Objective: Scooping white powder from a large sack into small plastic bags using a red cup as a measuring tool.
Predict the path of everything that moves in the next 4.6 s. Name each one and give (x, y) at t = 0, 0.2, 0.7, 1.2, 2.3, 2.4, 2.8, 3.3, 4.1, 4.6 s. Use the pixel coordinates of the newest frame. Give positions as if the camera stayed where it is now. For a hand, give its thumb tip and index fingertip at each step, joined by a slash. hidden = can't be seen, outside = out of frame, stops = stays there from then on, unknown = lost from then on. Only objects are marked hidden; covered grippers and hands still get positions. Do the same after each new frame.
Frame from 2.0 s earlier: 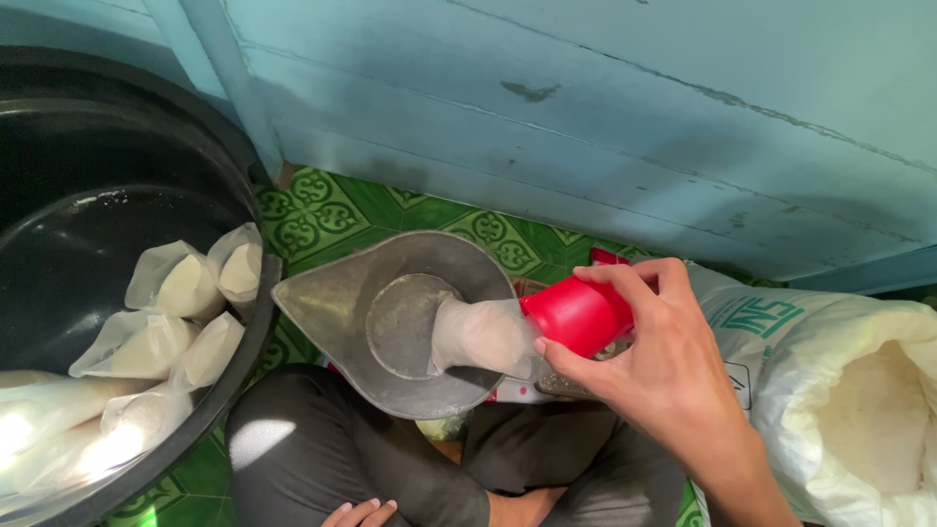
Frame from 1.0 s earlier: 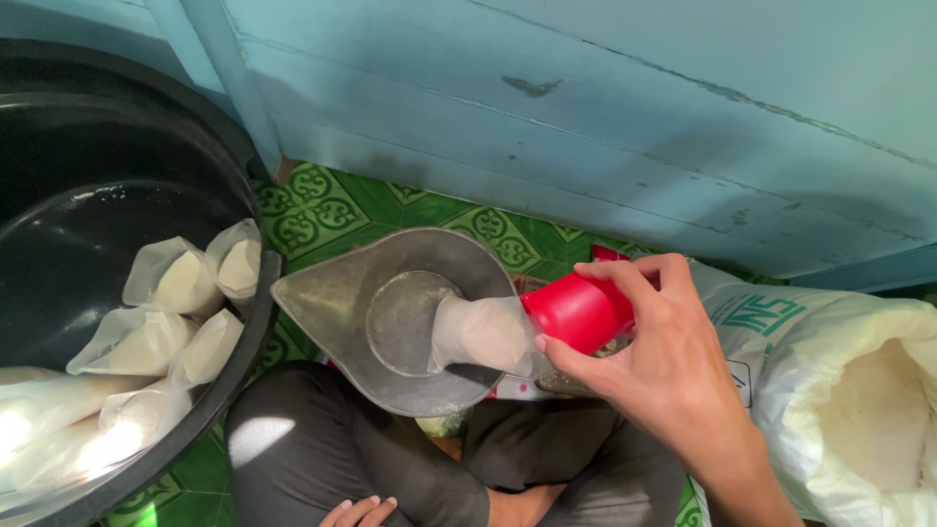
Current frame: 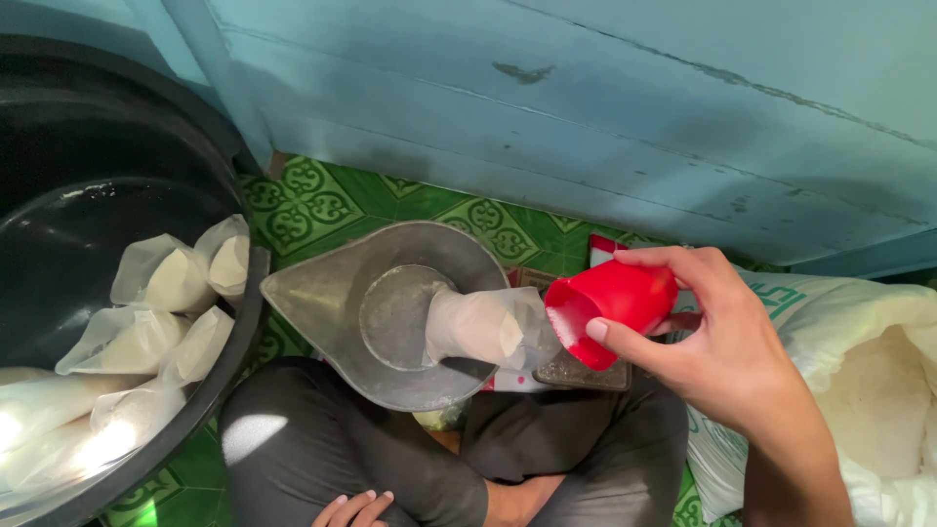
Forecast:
red plastic cup: (609, 307) (606, 308) (570, 308) (567, 305) (589, 301) (578, 304) (556, 313) (557, 311) (641, 383) (648, 444)
left hand: (384, 513)/(385, 499) (384, 512)/(385, 499) (381, 510)/(387, 499) (382, 512)/(388, 501) (386, 514)/(385, 522) (387, 513)/(384, 524) (388, 514)/(385, 525) (388, 515)/outside (384, 516)/outside (383, 514)/outside
right hand: (602, 334)/(623, 264) (584, 340)/(611, 265) (543, 348)/(578, 268) (539, 346)/(574, 265) (563, 339)/(599, 260) (548, 346)/(588, 265) (523, 355)/(562, 273) (528, 351)/(569, 269) (683, 388)/(653, 331) (690, 448)/(654, 397)

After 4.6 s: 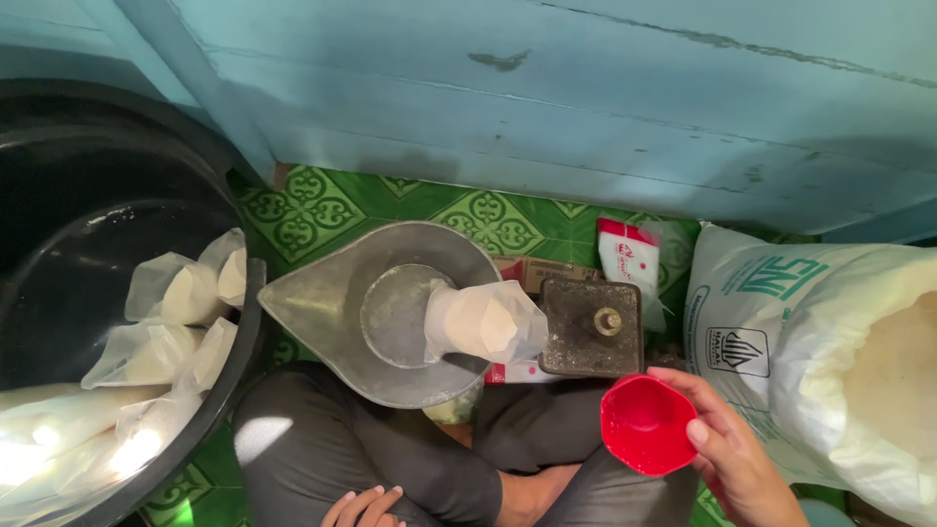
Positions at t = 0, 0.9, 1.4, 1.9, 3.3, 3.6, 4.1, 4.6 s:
red plastic cup: (649, 425) (615, 443) (598, 454) (595, 455) (600, 463) (602, 463) (599, 460) (582, 451)
small plastic bag of white powder: (483, 321) (483, 321) (497, 319) (472, 322) (524, 326) (545, 332) (595, 338) (595, 338)
left hand: (397, 509)/(392, 524) (415, 493)/(410, 504) (505, 343)/(501, 320) (452, 338)/(462, 303) (484, 353)/(501, 297) (499, 353)/(510, 292) (555, 315)/(579, 274) (369, 503)/(369, 493)
right hand: (689, 427)/(655, 377) (650, 444)/(620, 401) (632, 455)/(608, 416) (627, 454)/(604, 416) (632, 465)/(609, 423) (634, 466)/(611, 422) (632, 461)/(607, 420) (612, 451)/(587, 418)

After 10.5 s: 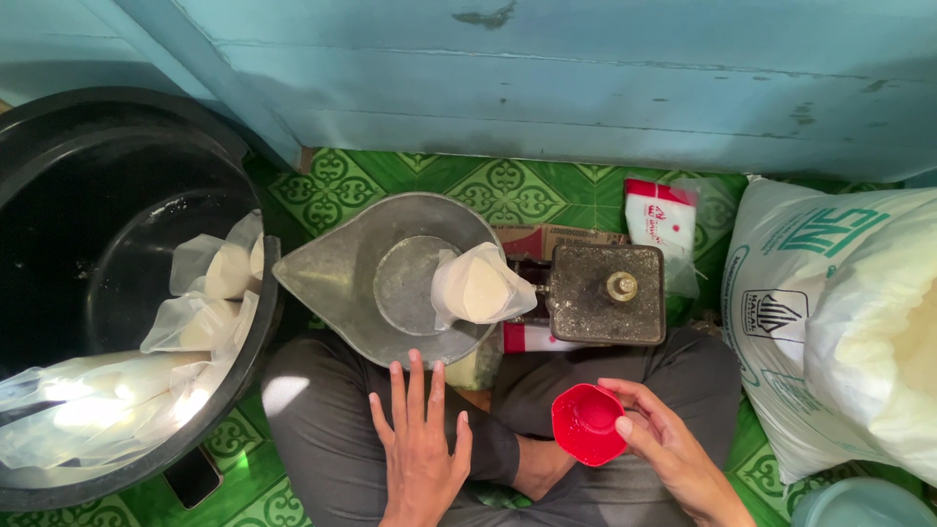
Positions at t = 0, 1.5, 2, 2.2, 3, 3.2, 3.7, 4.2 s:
left hand: (465, 422)/(436, 364) (466, 426)/(440, 369) (465, 424)/(440, 367) (465, 423)/(441, 366) (465, 430)/(458, 391) (474, 454)/(483, 431) (488, 474)/(498, 461) (493, 480)/(476, 420)

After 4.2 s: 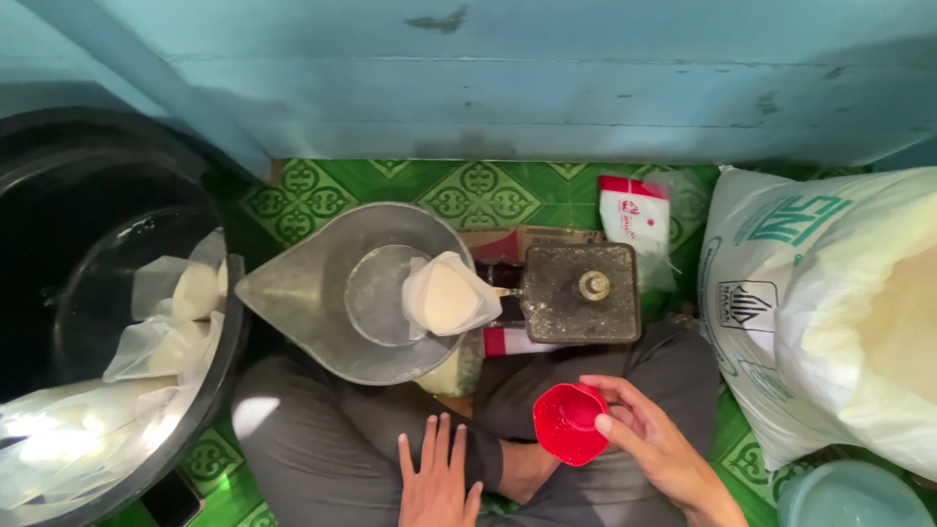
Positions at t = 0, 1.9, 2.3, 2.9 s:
red plastic cup: (572, 423) (920, 297) outside outside
small plastic bag of white powder: (449, 296) (449, 296) (449, 296) (469, 321)
right hand: (600, 423)/(581, 385) (920, 312)/outside (787, 322)/(796, 284) (534, 316)/(483, 285)

